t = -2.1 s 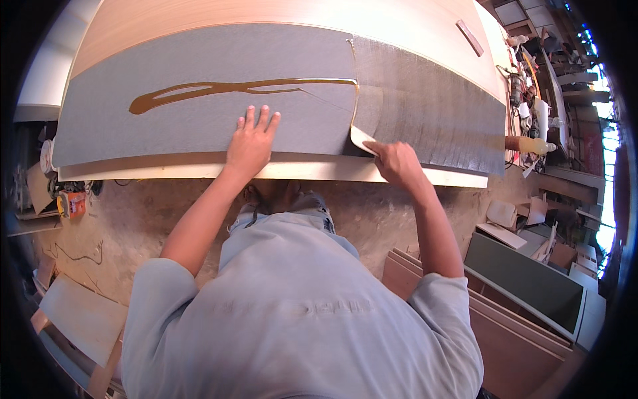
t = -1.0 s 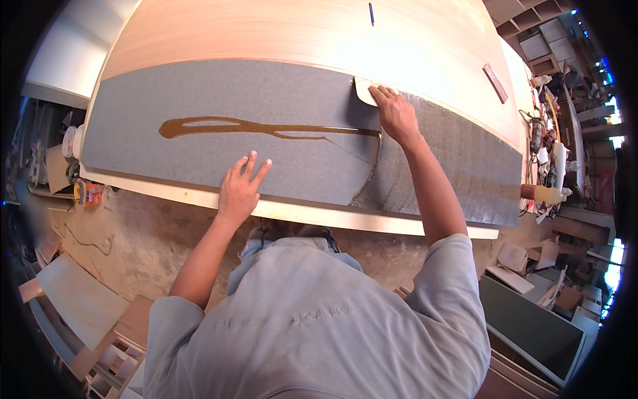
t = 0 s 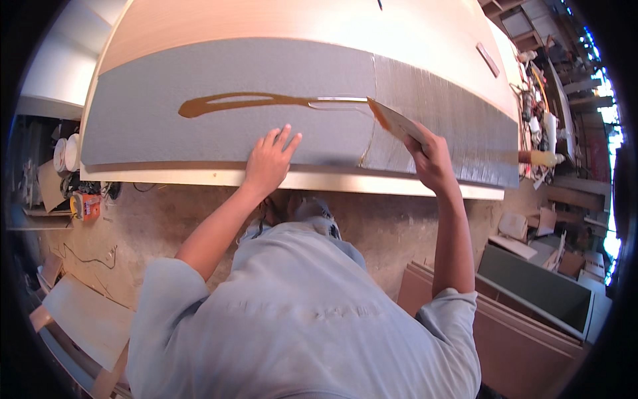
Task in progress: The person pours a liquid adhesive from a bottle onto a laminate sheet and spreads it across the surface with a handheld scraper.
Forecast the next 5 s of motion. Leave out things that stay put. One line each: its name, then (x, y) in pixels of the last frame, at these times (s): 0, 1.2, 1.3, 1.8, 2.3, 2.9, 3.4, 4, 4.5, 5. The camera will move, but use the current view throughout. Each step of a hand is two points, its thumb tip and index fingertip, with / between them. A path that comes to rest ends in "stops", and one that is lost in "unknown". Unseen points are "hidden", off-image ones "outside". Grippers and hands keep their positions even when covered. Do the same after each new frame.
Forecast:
cream flat glue scraper: (395, 123) (362, 115) (361, 145) (350, 85) (338, 58) (335, 92) (330, 150) (308, 59) (312, 54) (309, 138)
left hand: (281, 161)/(297, 134) (250, 160)/(271, 132) (254, 158)/(273, 131) (243, 162)/(255, 133) (224, 164)/(235, 135) (224, 163)/(237, 134) (229, 156)/(240, 130) (213, 165)/(221, 139) (213, 165)/(220, 138) (219, 160)/(226, 134)
right hand: (405, 141)/(398, 125) (376, 124)/(366, 119) (374, 152)/(365, 146) (368, 102)/(358, 86) (348, 65)/(341, 56) (350, 99)/(340, 97) (342, 166)/(332, 151) (319, 62)/(313, 54) (323, 60)/(316, 52) (323, 149)/(313, 142)

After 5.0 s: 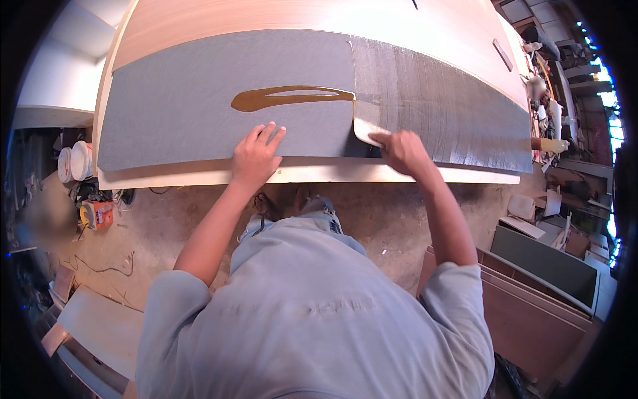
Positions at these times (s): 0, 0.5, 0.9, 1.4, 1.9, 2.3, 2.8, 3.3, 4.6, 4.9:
cream flat glue scraper: (370, 133) (362, 86) (334, 49) (338, 46) (335, 142) (329, 102) (310, 47) (314, 43) (286, 45) (293, 43)
left hand: (274, 156)/(283, 129) (252, 160)/(258, 134) (197, 162)/(211, 127) (196, 161)/(212, 127) (201, 154)/(215, 123) (204, 155)/(215, 122) (190, 157)/(203, 127) (188, 159)/(202, 127) (170, 157)/(185, 130) (168, 163)/(184, 134)
right hand: (384, 143)/(372, 136) (379, 102)/(370, 85) (346, 56)/(338, 46) (351, 52)/(342, 45) (348, 155)/(340, 147) (346, 121)/(336, 105) (323, 53)/(316, 42) (325, 49)/(319, 42) (299, 53)/(292, 42) (304, 50)/(298, 40)

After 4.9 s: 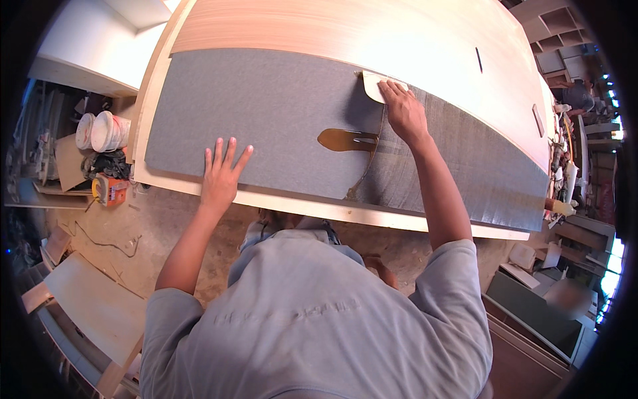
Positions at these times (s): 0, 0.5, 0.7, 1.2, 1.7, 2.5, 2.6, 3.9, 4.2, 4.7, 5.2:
cream flat glue scraper: (379, 87) (375, 87) (373, 110) (335, 204) (344, 86) (349, 89) (348, 95) (323, 76) (327, 75) (323, 110) (271, 194)
left hand: (223, 172)/(249, 147) (224, 172)/(249, 148) (223, 171)/(248, 147) (234, 166)/(254, 142) (209, 170)/(228, 140) (207, 169)/(227, 141) (207, 167)/(227, 140) (187, 176)/(194, 136) (185, 174)/(195, 135) (190, 173)/(197, 134) (198, 167)/(201, 131)
right hand: (389, 98)/(383, 84) (386, 97)/(378, 83) (388, 123)/(378, 117) (354, 219)/(348, 202) (359, 97)/(349, 82) (362, 102)/(351, 93) (362, 107)/(351, 99) (335, 85)/(328, 71) (339, 84)/(333, 71) (336, 124)/(325, 113) (287, 209)/(278, 193)

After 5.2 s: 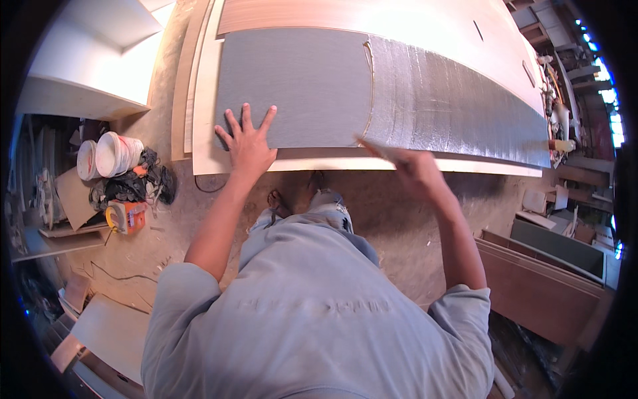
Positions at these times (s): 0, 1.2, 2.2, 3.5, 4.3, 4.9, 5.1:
cream flat glue scraper: (378, 151) (357, 49) (340, 69) (331, 129) (304, 56) (318, 44) (317, 44)
left hand: (269, 148)/(274, 108) (258, 160)/(269, 119) (257, 136)/(228, 104) (241, 113)/(220, 106) (232, 117)/(220, 108) stops
right hand: (397, 161)/(386, 148) (367, 55)/(358, 47) (361, 83)/(348, 69) (343, 143)/(335, 137) (325, 65)/(309, 53) (331, 50)/(321, 41) (330, 50)/(321, 40)

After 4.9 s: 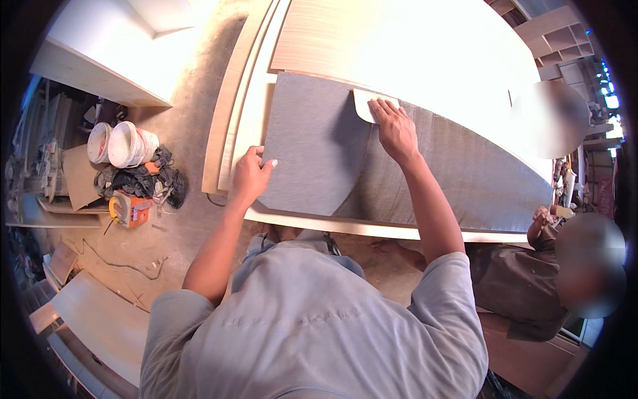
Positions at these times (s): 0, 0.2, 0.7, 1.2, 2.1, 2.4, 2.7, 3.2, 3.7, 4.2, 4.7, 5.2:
cream flat glue scraper: (371, 105) (369, 104) (354, 142) (328, 219) (345, 95) (343, 97) (347, 93) (322, 149) (326, 199) (312, 90) (318, 89) (300, 143)
left hand: (274, 163)/(260, 151) (271, 162)/(259, 150) (275, 162)/(261, 150) (282, 155)/(268, 143) (272, 158)/(265, 155) (271, 158)/(264, 155) (273, 158)/(265, 155) (272, 156)/(264, 151) (283, 152)/(277, 151) (275, 154)/(275, 159) stops
right hand: (382, 116)/(374, 102) (381, 114)/(373, 100) (373, 158)/(360, 147) (343, 234)/(339, 221) (360, 104)/(350, 93) (359, 108)/(349, 95) (363, 104)/(354, 93) (338, 164)/(330, 159) (330, 217)/(332, 209) (327, 99)/(318, 87) (333, 97)/(324, 85) (317, 154)/(309, 147)

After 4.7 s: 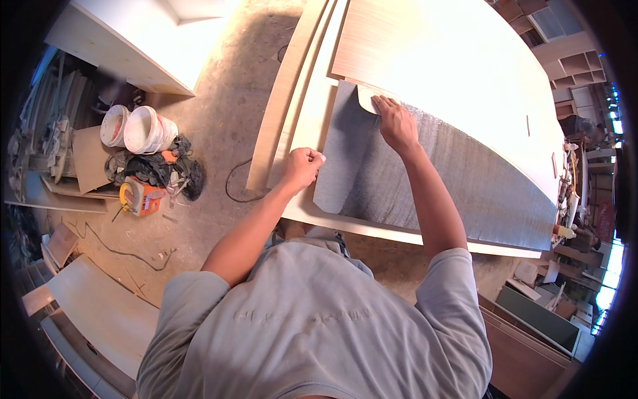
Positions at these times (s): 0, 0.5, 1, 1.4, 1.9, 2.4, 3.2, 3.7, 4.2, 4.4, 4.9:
cream flat glue scraper: (372, 100) (354, 151) (349, 221) (380, 130) (372, 91) (357, 142) (361, 120) (437, 232) (481, 293) (489, 298) (493, 324)
left hand: (323, 157)/(321, 161) (323, 156)/(320, 160) (330, 152)/(327, 158) (330, 155)/(327, 159) (327, 157)/(326, 161) (327, 158)/(324, 161) (317, 155)/(315, 160) (302, 139)/(301, 144) (485, 230)/(489, 214) (512, 257)/(520, 246) (553, 255)/(559, 239)
right hand: (387, 110)/(377, 97) (370, 163)/(362, 155) (360, 232)/(358, 223) (387, 142)/(387, 132) (389, 101)/(384, 94) (373, 146)/(369, 140) (371, 136)/(363, 128) (430, 246)/(439, 232) (482, 301)/(481, 294) (490, 306)/(489, 300) (493, 328)/(491, 326)

